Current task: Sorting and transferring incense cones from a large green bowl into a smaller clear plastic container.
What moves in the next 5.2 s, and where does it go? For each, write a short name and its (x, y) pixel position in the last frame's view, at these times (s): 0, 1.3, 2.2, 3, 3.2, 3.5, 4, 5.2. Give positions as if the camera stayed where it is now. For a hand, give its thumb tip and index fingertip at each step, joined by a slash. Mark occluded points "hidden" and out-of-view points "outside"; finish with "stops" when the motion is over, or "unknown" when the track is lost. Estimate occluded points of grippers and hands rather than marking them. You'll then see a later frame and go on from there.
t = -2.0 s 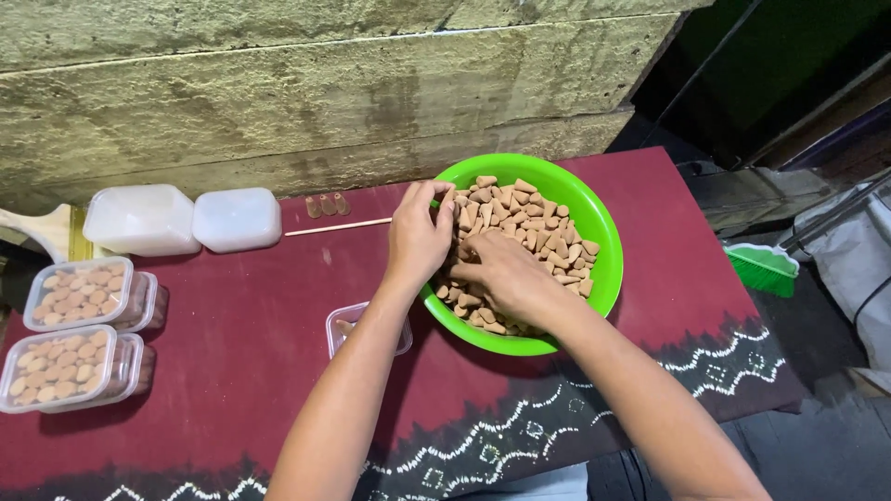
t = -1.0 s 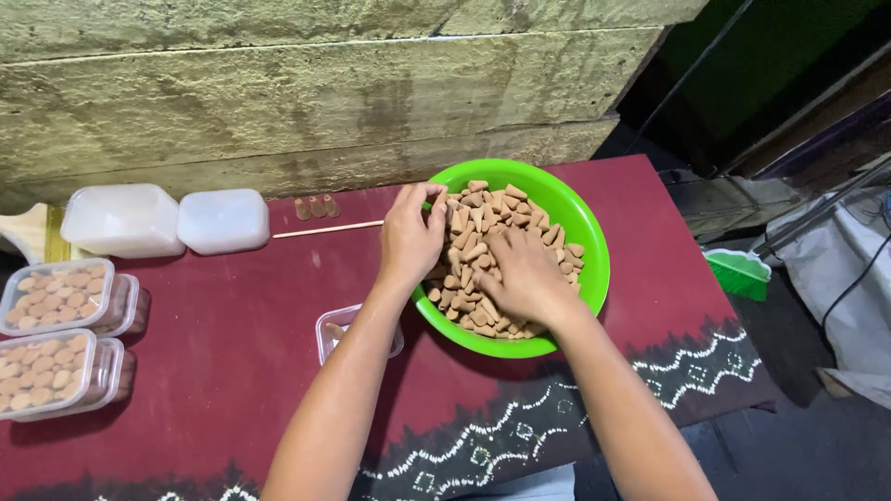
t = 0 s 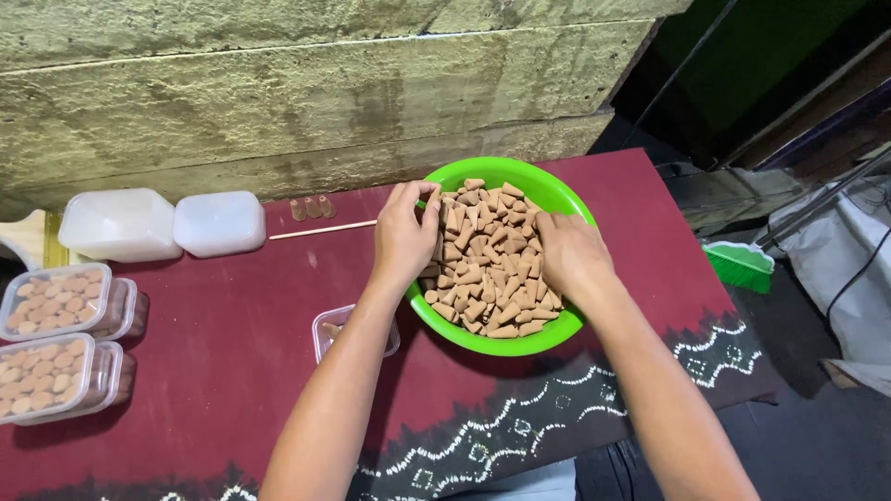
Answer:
left hand: (436, 207)/(437, 191) (440, 209)/(442, 192) (446, 207)/(451, 196) (447, 212)/(453, 190) (451, 214)/(458, 191) (453, 215)/(459, 193) stops
right hand: (549, 243)/(542, 227) (508, 230)/(499, 220) (463, 257)/(473, 236) (483, 220)/(478, 189) (479, 217)/(469, 187) (481, 218)/(467, 186) (479, 221)/(466, 190) (483, 271)/(462, 246)

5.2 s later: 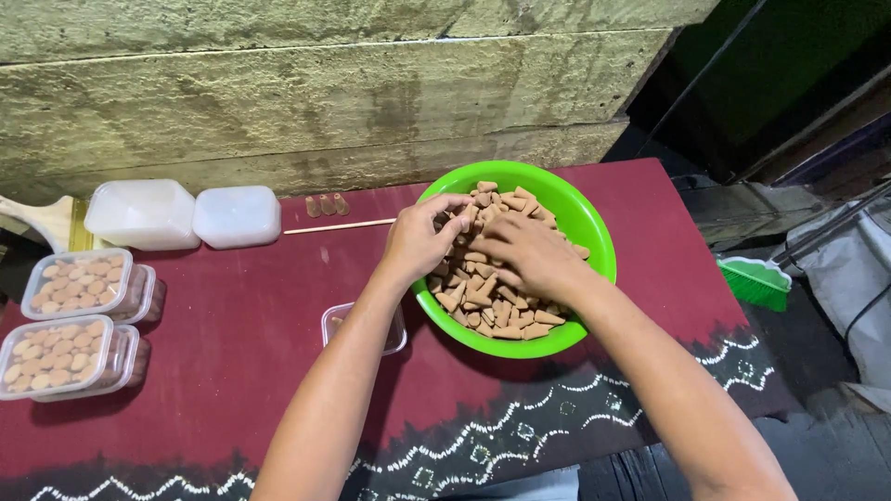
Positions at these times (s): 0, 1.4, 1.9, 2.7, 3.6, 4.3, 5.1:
tan incense cone: hidden (520, 243) (499, 205) (479, 215) stops
right hand: (492, 272)/(472, 246) (532, 257)/(518, 239) (511, 198)/(514, 187) (489, 216)/(486, 185) (484, 215)/(474, 187) stops

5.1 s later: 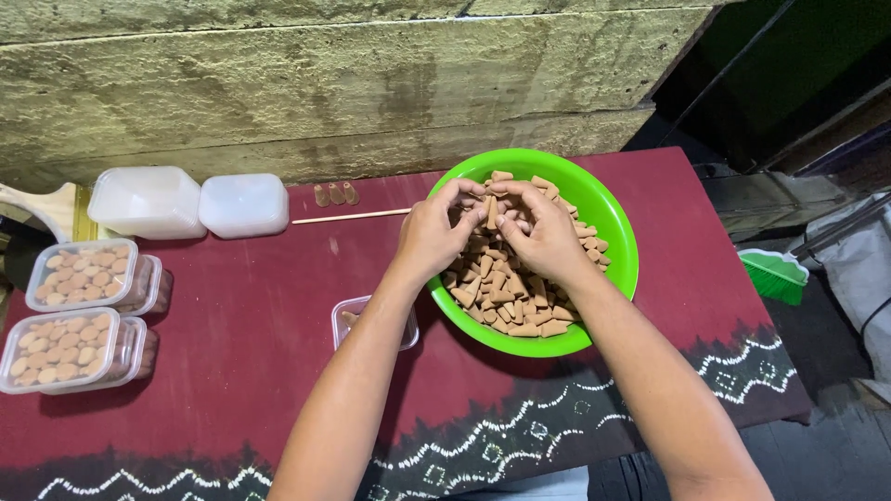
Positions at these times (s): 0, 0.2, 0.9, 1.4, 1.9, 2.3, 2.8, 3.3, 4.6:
tan incense cone: (491, 213) (491, 213) (491, 214) (486, 209) (360, 253) (345, 306) hidden hidden hidden
left hand: (481, 212)/(485, 188) (481, 210)/(494, 185) (481, 216)/(478, 187) (481, 215)/(486, 194) (356, 249)/(355, 230) (343, 307)/(347, 300) (358, 315)/(356, 315) (358, 319)/(354, 316) (370, 275)/(374, 279)
right hand: (500, 216)/(493, 183) (501, 218)/(502, 176) (496, 211)/(485, 183) (501, 214)/(507, 199) (496, 223)/(503, 213) (496, 223)/(502, 210) (499, 224)/(506, 213) (496, 226)/(502, 214) (505, 212)/(499, 204)

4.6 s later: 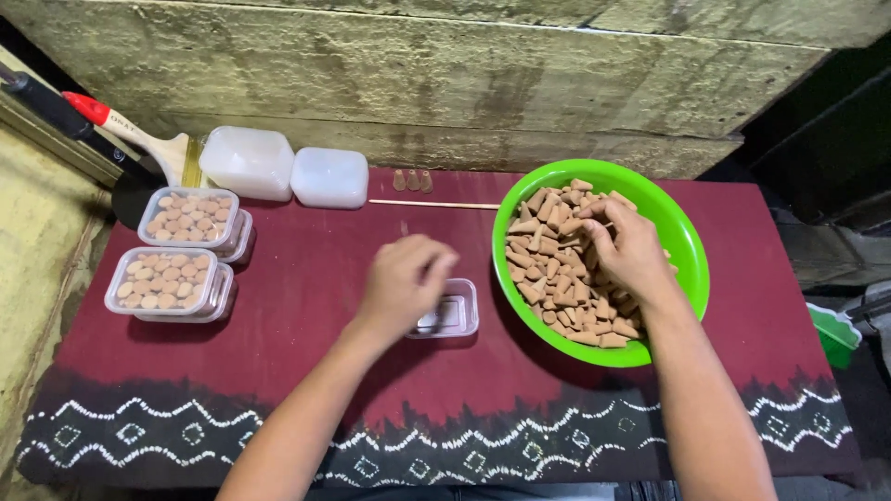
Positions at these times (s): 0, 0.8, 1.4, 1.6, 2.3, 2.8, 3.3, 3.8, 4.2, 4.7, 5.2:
left hand: (452, 258)/(453, 262) (527, 178)/(536, 165) (538, 188)/(543, 177) (547, 197)/(552, 188) (549, 199)/(555, 189) (554, 206)/(558, 195) stops
right hand: (582, 220)/(577, 211) (577, 230)/(565, 225) (525, 291)/(528, 266) (556, 302)/(547, 282) (627, 239)/(628, 212) (554, 301)/(544, 277) (608, 246)/(603, 235) (561, 279)/(586, 232) (590, 275)/(589, 278) (592, 263)/(589, 246) (603, 255)/(610, 244)

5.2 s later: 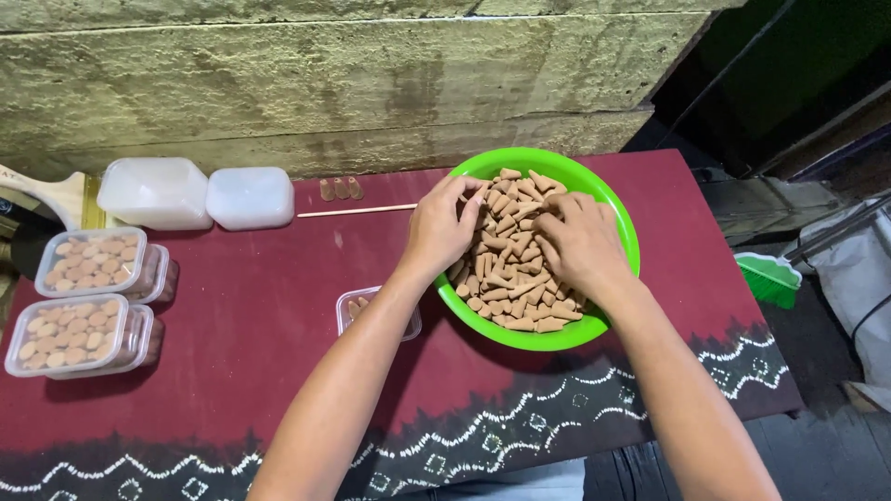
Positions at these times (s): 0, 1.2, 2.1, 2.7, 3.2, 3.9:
right hand: (538, 241)/(543, 229) (552, 242)/(553, 211) (508, 324)/(503, 283) (580, 245)/(572, 224) (578, 246)/(580, 224) (510, 203)/(508, 202)

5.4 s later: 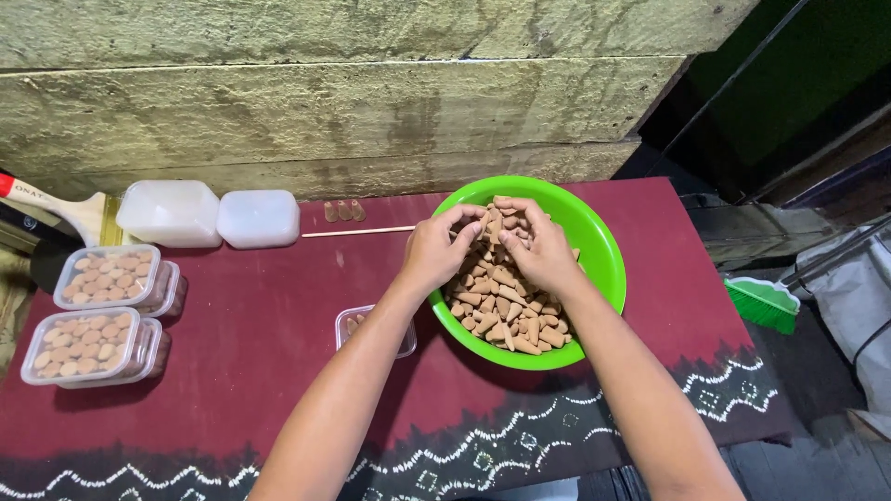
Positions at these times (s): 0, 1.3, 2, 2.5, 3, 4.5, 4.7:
tan incense cone: (494, 228) (493, 229) (488, 232) (492, 232) (492, 232) (362, 318) (369, 321)
left hand: (476, 224)/(486, 210) (482, 236)/(488, 221) (481, 235)/(493, 222) (479, 236)/(484, 224) (480, 233)/(487, 220) (360, 314)/(364, 309) (368, 322)/(369, 315)
right hand: (503, 229)/(499, 197) (492, 237)/(490, 210) (493, 232)/(493, 210) (495, 231)/(492, 207) (494, 232)/(493, 206) (497, 239)/(501, 228) (499, 239)/(501, 228)

